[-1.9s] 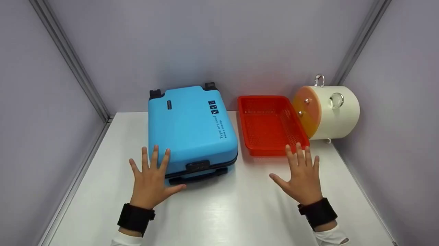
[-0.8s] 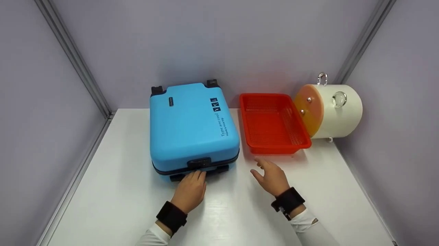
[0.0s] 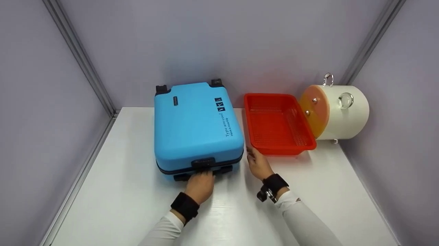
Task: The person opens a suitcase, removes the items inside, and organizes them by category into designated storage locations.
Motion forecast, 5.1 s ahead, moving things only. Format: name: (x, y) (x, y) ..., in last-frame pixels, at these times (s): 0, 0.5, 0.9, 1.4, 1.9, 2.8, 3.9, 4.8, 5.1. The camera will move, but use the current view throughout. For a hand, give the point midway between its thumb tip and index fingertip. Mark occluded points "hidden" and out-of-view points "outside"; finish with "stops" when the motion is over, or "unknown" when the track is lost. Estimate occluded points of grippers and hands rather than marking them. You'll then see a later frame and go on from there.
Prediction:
right hand: (247, 149) (245, 154) (246, 159) (243, 159) (245, 156) (244, 154) (242, 170) (216, 177) (224, 163)

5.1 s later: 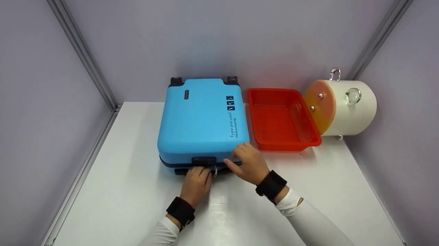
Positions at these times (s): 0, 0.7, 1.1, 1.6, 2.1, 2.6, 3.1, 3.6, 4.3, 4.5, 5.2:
left hand: (212, 171) (218, 174) (213, 174) (196, 175) (167, 177) (157, 162) (159, 146) (159, 142) (173, 127) (174, 129) (181, 142)
right hand: (229, 159) (224, 142) (223, 142) (224, 142) (223, 142) (223, 142) (223, 143) (224, 143) (230, 142) (230, 140) (236, 134)

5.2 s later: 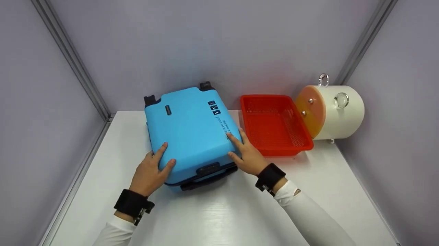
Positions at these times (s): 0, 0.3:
left hand: (172, 150) (182, 162)

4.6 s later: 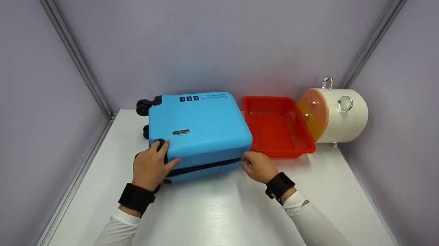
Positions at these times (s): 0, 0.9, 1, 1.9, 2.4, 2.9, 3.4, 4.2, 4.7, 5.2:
left hand: (176, 150) (176, 150) (176, 149) (176, 151) (175, 150) (180, 177) (184, 182) (182, 182) (163, 186) (150, 176)
right hand: (242, 161) (220, 173) (221, 174) (188, 183) (190, 171) (212, 144) (224, 142) stops

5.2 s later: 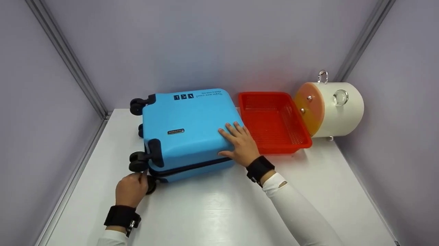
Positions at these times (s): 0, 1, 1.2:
left hand: (146, 177) (149, 151) (151, 154)

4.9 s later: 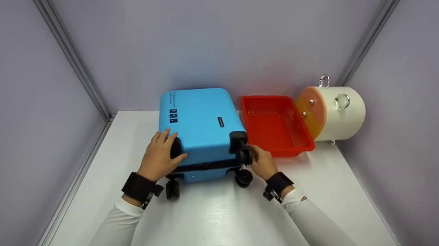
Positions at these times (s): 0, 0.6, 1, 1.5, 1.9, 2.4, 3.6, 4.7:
left hand: (181, 144) (184, 143) (184, 144) (185, 143) (184, 144) (184, 144) (187, 181) (183, 179)
right hand: (249, 150) (243, 166) (238, 170) (205, 177) (191, 179) (202, 172) (224, 143) (232, 141)

